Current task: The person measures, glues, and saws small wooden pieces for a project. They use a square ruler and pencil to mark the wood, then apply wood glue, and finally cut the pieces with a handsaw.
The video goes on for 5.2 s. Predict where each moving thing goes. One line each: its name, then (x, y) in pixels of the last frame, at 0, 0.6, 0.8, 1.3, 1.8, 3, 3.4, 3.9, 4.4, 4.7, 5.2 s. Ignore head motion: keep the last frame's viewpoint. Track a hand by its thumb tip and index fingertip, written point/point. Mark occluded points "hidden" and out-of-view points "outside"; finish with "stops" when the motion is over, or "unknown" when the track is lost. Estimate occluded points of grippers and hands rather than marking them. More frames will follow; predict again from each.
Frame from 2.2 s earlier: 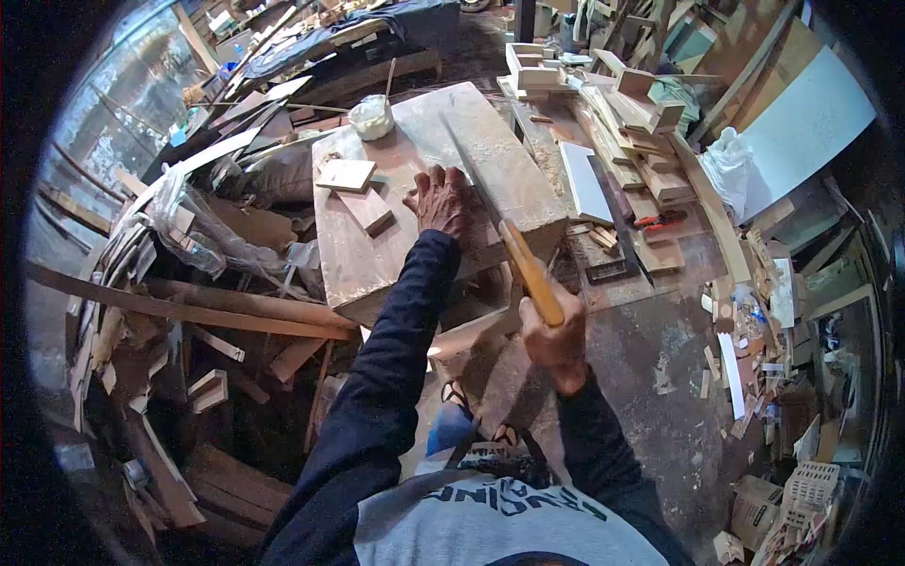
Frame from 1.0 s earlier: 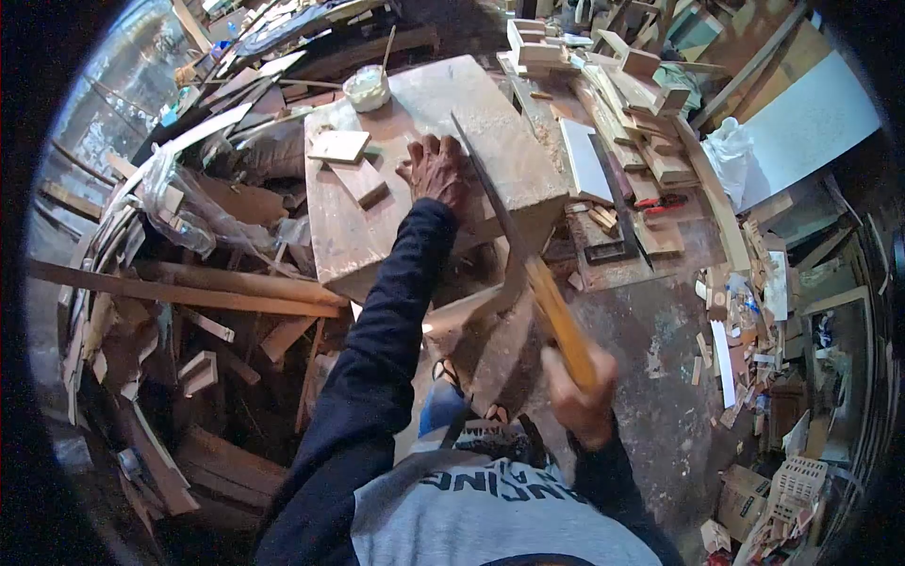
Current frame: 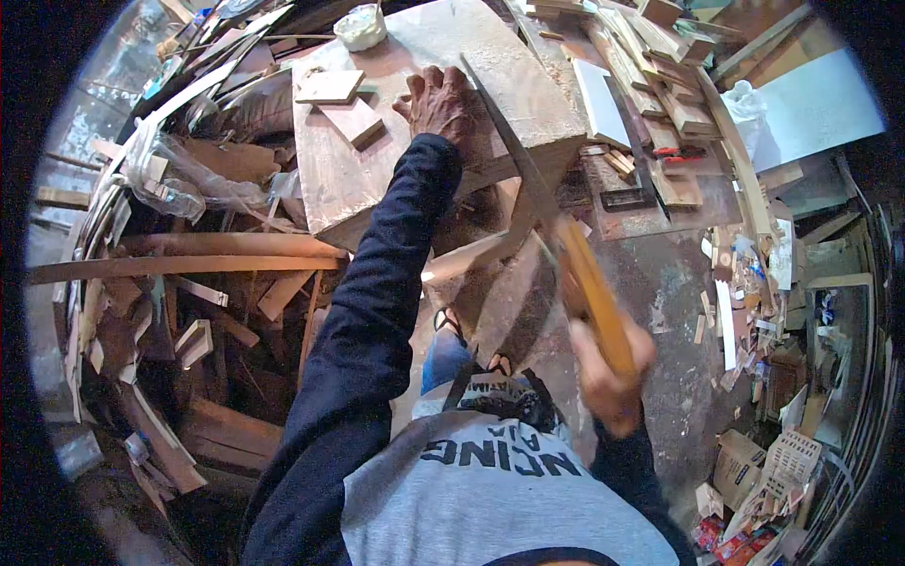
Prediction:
handsaw with orange wooden handle: (549, 212) (547, 217) (513, 128) (516, 128) (516, 125) (540, 206) (519, 159) (516, 137) (516, 132) (527, 175) (510, 129)
right hand: (587, 327)/(592, 277) (584, 333)/(587, 289) (543, 219)/(549, 176) (547, 215)/(551, 171) (549, 211)/(550, 169) (574, 315)/(580, 274) (553, 267)/(557, 243) (549, 225)/(548, 186) (554, 223)/(556, 177) (556, 279)/(558, 253) (542, 226)/(544, 184)

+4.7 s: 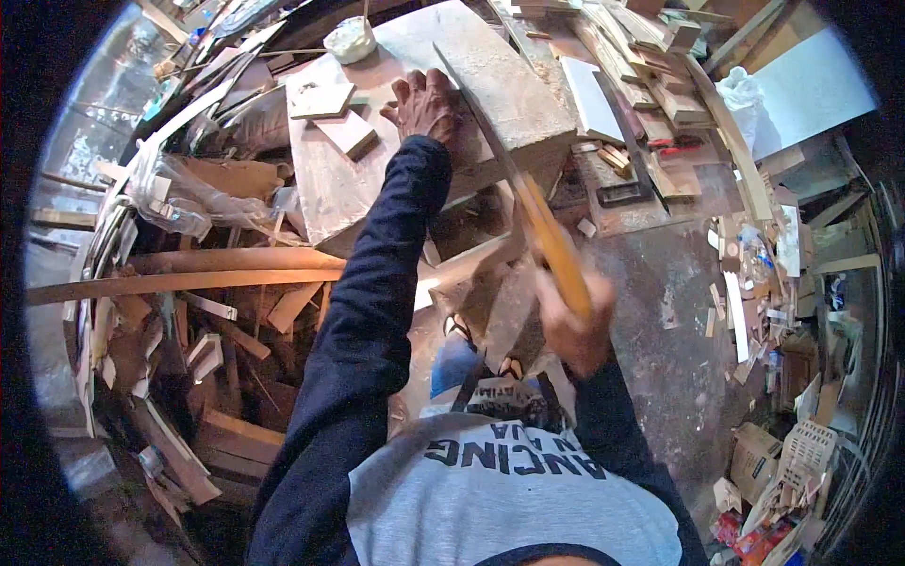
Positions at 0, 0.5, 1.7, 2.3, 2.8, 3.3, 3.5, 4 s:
handsaw with orange wooden handle: (515, 175) (496, 131) (547, 212) (507, 138) (533, 193) (499, 137) (521, 188) (547, 205)
right hand: (549, 278)/(551, 251) (533, 225)/(533, 183) (579, 304)/(579, 269) (548, 227)/(547, 185) (566, 277)/(562, 237) (540, 233)/(535, 189) (563, 286)/(564, 255) (581, 298)/(581, 286)

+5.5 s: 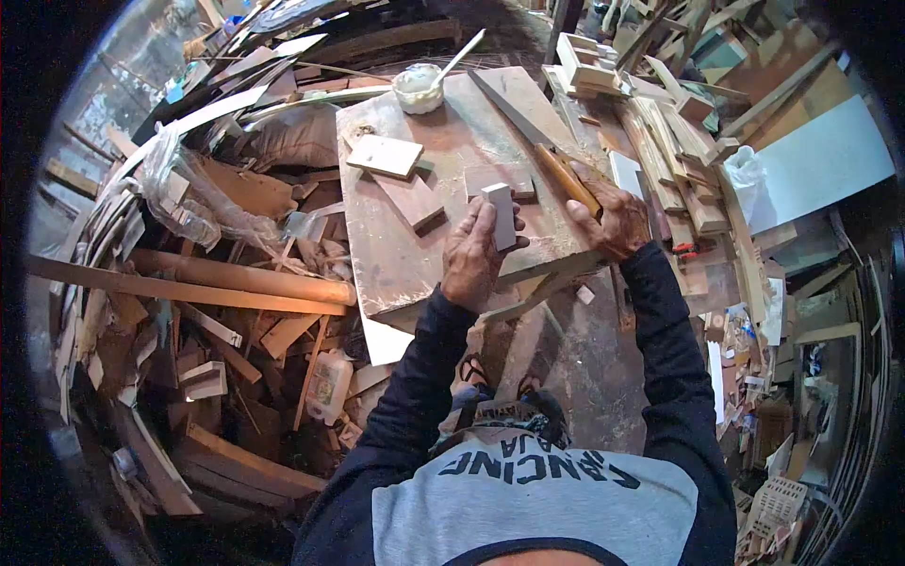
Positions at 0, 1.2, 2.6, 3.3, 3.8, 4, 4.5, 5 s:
small pale wooden block: (499, 216) (587, 241) (599, 249) (535, 253) (533, 252) (531, 254) (518, 263) (512, 260)
dark red sanding block: (659, 222) (659, 222) (639, 256) (597, 255) (571, 267) (567, 260) (560, 251) (569, 226)
left hand: (484, 204)/(508, 198) (605, 247)/(585, 216) (626, 251)/(598, 219) (548, 243)/(542, 230) (537, 239)/(543, 233) (531, 236)/(542, 231) (480, 226)/(532, 242) (493, 234)/(517, 249)
right hand: (573, 203)/(578, 162) (721, 255)/(720, 240) (669, 280)/(658, 266) (625, 262)/(602, 232) (609, 254)/(579, 241) (589, 265)/(579, 234) (583, 268)/(584, 222) (581, 249)/(569, 218)

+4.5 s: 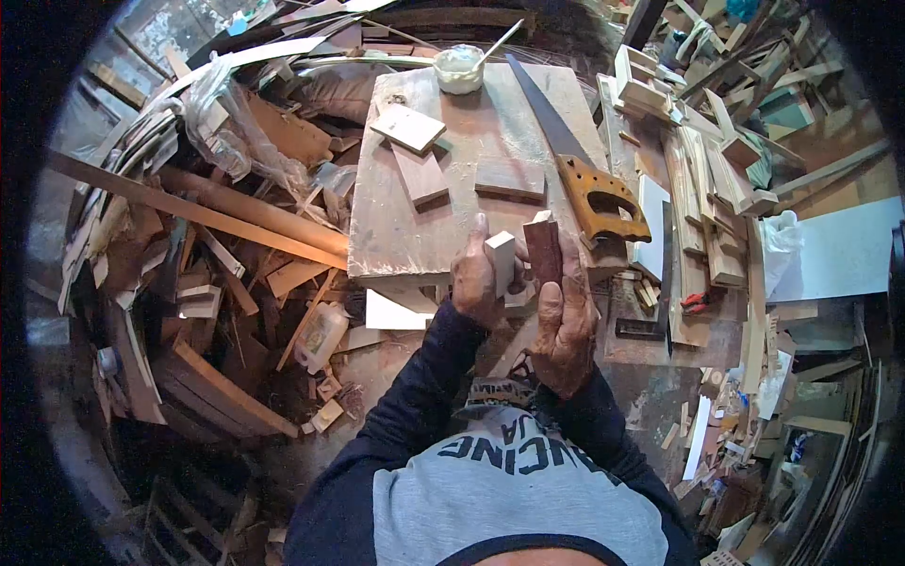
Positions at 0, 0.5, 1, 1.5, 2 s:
dark red sanding block: (544, 260) (553, 238) (530, 233) (512, 266) (559, 236)
left hand: (471, 215)/(522, 244) (478, 226)/(503, 247) (497, 248)/(488, 230) (488, 247)/(485, 243) (449, 204)/(502, 239)
right hand: (556, 283)/(570, 235) (553, 261)/(550, 226) (546, 247)/(539, 210) (540, 278)/(535, 240) (580, 255)/(572, 215)

